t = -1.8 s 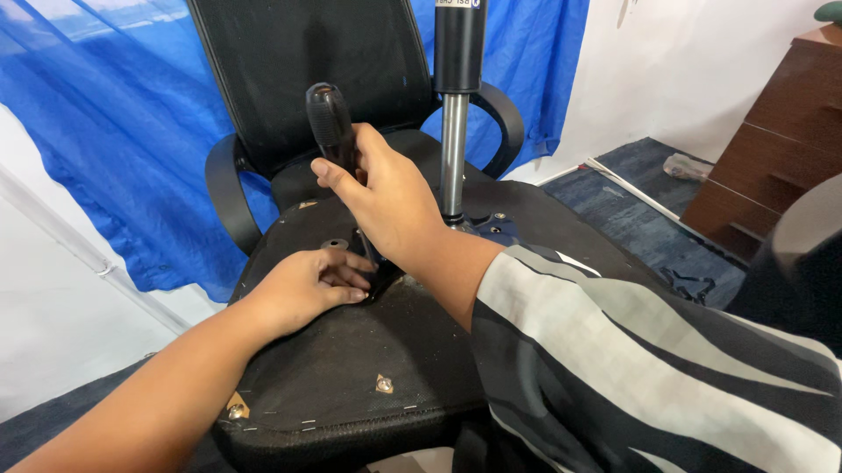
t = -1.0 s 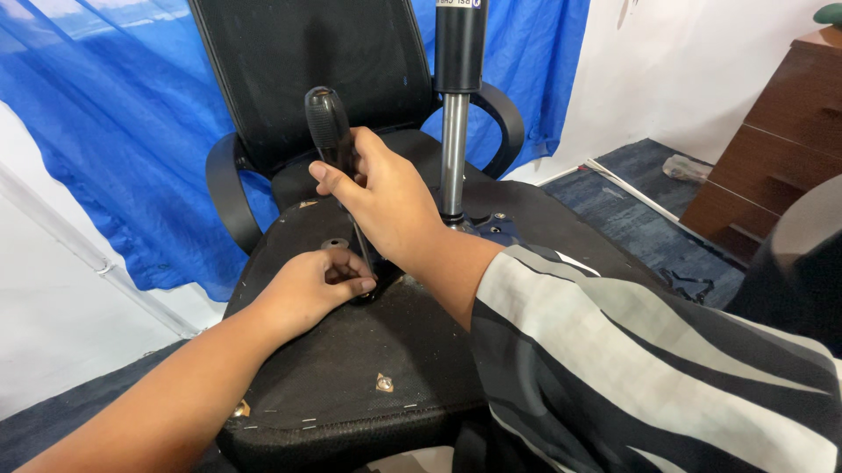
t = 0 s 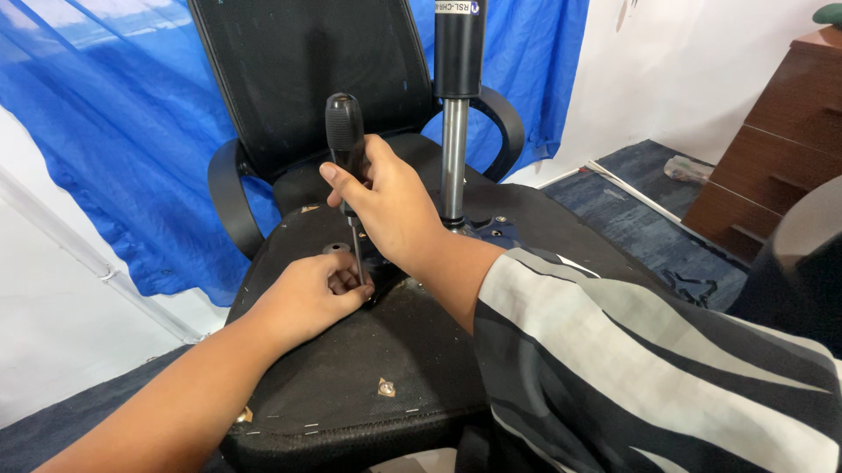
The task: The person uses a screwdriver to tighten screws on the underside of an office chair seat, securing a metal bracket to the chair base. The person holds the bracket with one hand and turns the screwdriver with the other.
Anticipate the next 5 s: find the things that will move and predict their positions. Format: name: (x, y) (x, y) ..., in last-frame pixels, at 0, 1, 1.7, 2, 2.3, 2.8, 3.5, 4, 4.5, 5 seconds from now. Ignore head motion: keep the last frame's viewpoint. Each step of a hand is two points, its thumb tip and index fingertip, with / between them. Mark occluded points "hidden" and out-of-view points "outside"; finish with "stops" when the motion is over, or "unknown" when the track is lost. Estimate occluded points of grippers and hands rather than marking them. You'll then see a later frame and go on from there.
black-handled screwdriver: (350, 177) (345, 180) (335, 177) (305, 192) (326, 184) (329, 182) (326, 189) (326, 185) (329, 185) (330, 178)
left hand: (369, 294)/(359, 289) (369, 298)/(365, 291) (335, 222)/(359, 231) (350, 234)/(358, 238) (315, 217)/(354, 223) (306, 214)/(347, 216) (311, 214)/(346, 220) (308, 215)/(344, 221) (318, 218)/(347, 219) (322, 219)/(349, 218)
right hand: (323, 169)/(335, 166) (322, 197)/(354, 142) (330, 190)/(340, 136) (318, 207)/(321, 159) (329, 195)/(328, 161) (311, 190)/(328, 166) (303, 207)/(331, 157) (316, 202)/(329, 164) (304, 196)/(326, 155) (310, 186)/(328, 138)

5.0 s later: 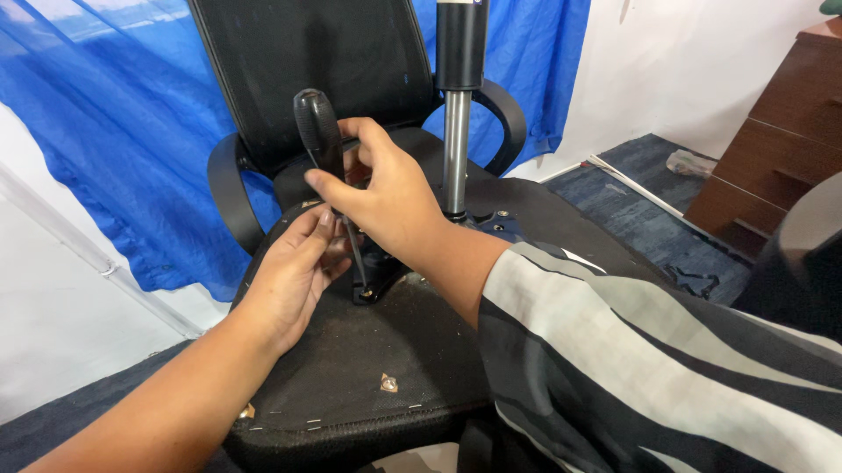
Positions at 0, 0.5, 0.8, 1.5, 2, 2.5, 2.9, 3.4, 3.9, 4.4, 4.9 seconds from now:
black-handled screwdriver: (333, 172) (334, 167) (342, 167) (333, 166) (345, 175) (350, 174) (337, 175) (346, 167) (338, 165) (349, 161) (347, 163)
left hand: (325, 213)/(352, 212) (314, 180)/(353, 192) (328, 188)/(356, 195) (322, 191)/(351, 196) (330, 195)/(350, 199) (327, 198)/(353, 200) (337, 201)/(351, 194) (329, 196)/(353, 197) (321, 191)/(358, 193) (321, 191)/(354, 187) (334, 198)/(357, 186)
right hand: (312, 180)/(331, 132) (323, 171)/(331, 144) (323, 162)/(334, 154) (314, 168)/(333, 134) (319, 181)/(335, 171) (323, 182)/(337, 175) (322, 183)/(334, 159) (335, 172)/(328, 161) (321, 168)/(335, 167) (330, 160)/(337, 171) (320, 159)/(331, 168)

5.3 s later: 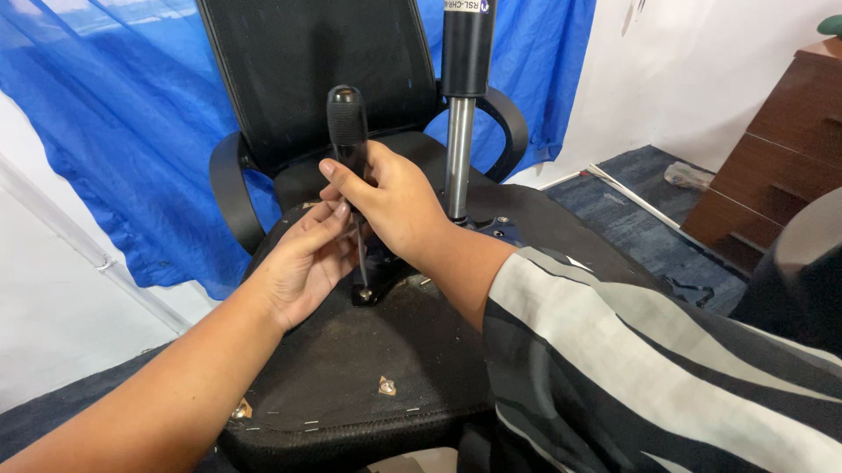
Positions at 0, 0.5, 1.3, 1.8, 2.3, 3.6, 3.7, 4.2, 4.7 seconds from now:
left hand: (339, 201)/(360, 201) (342, 206)/(363, 202) (338, 211)/(351, 200) (332, 197)/(359, 201) (322, 195)/(360, 200) (328, 196)/(361, 202) (335, 200)/(365, 202) (322, 194)/(349, 190) (331, 196)/(353, 198)
right hand: (323, 164)/(334, 175) (324, 174)/(340, 180) (330, 189)/(340, 162) (342, 182)/(344, 144) (334, 178)/(340, 137) (332, 173)/(331, 154) (331, 173)/(330, 154) (320, 178)/(352, 159) (331, 175)/(344, 141)

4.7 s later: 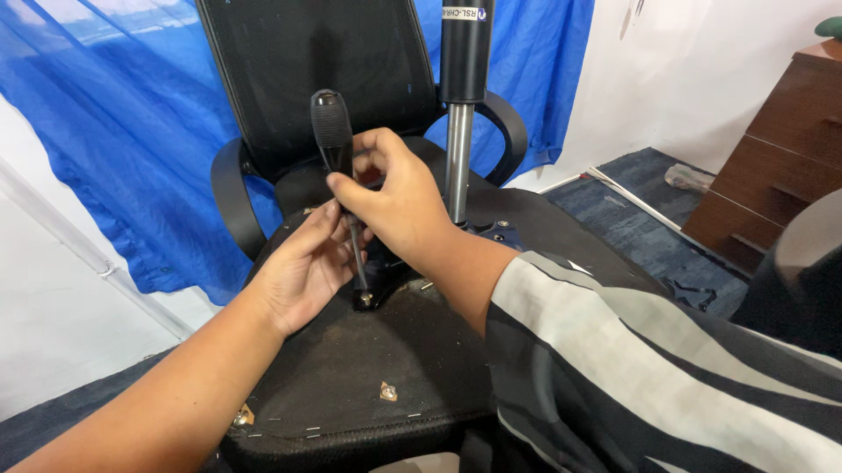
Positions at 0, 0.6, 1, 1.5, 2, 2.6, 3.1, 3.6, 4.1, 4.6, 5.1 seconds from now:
right hand: (331, 180)/(344, 146) (317, 182)/(331, 142) (321, 185)/(332, 149) (327, 182)/(337, 157) (320, 187)/(322, 150) (319, 182)/(329, 148) (326, 185)/(336, 142) (322, 186)/(327, 146) (324, 183)/(338, 139) (323, 186)/(328, 149) (330, 178)/(331, 159)

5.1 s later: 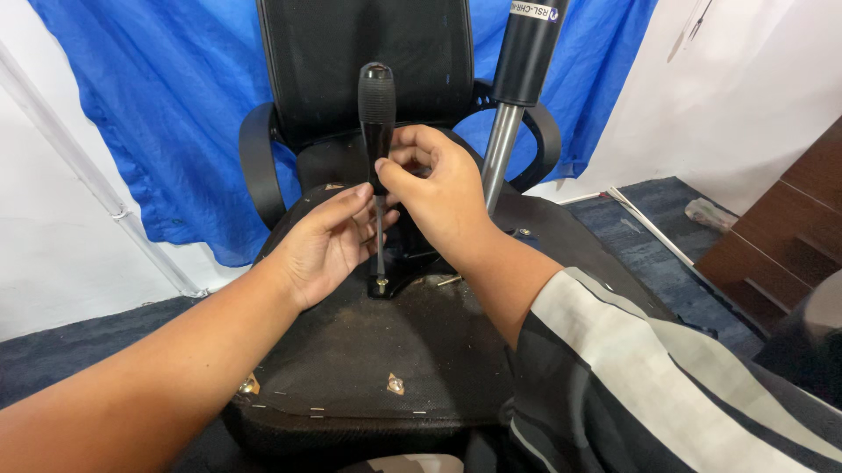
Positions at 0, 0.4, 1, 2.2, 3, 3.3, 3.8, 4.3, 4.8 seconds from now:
black-handled screwdriver: (378, 158) (377, 158) (382, 160) (381, 160) (377, 169) (386, 177) (407, 169) (402, 171) (400, 174)
left hand: (360, 186)/(385, 187) (358, 185)/(381, 190) (359, 189)/(384, 185) (363, 185)/(387, 182) (377, 196)/(399, 181) (399, 219)/(406, 196) (380, 299)/(396, 290) (397, 300)/(380, 283) (402, 300)/(380, 285)
right hand: (377, 161)/(379, 142) (373, 166)/(378, 141) (364, 169)/(382, 146) (360, 170)/(382, 141) (368, 156)/(378, 146) (378, 147)/(386, 145) (394, 137)/(407, 137) (391, 140)/(405, 138) (385, 143)/(401, 141)

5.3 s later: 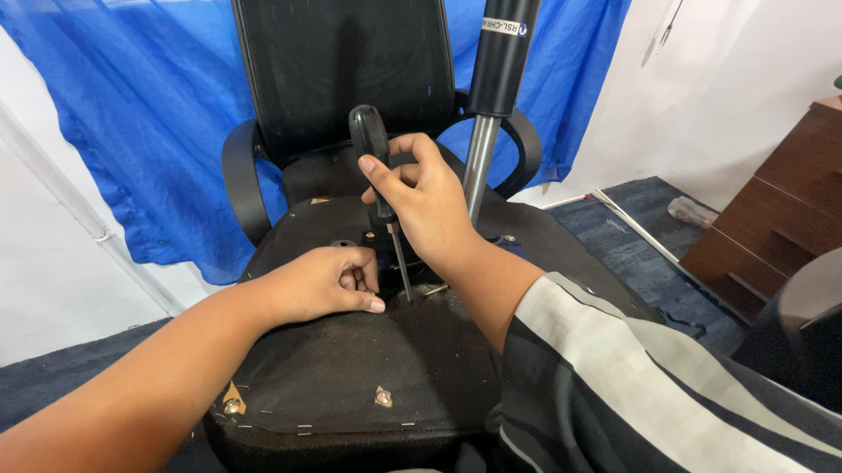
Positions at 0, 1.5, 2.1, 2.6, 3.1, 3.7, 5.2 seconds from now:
left hand: (380, 309)/(367, 297) (376, 304)/(377, 283) (374, 301)/(374, 281) (376, 299)/(373, 281) (379, 303)/(378, 283) (377, 302)/(385, 283) (368, 292)/(375, 282)

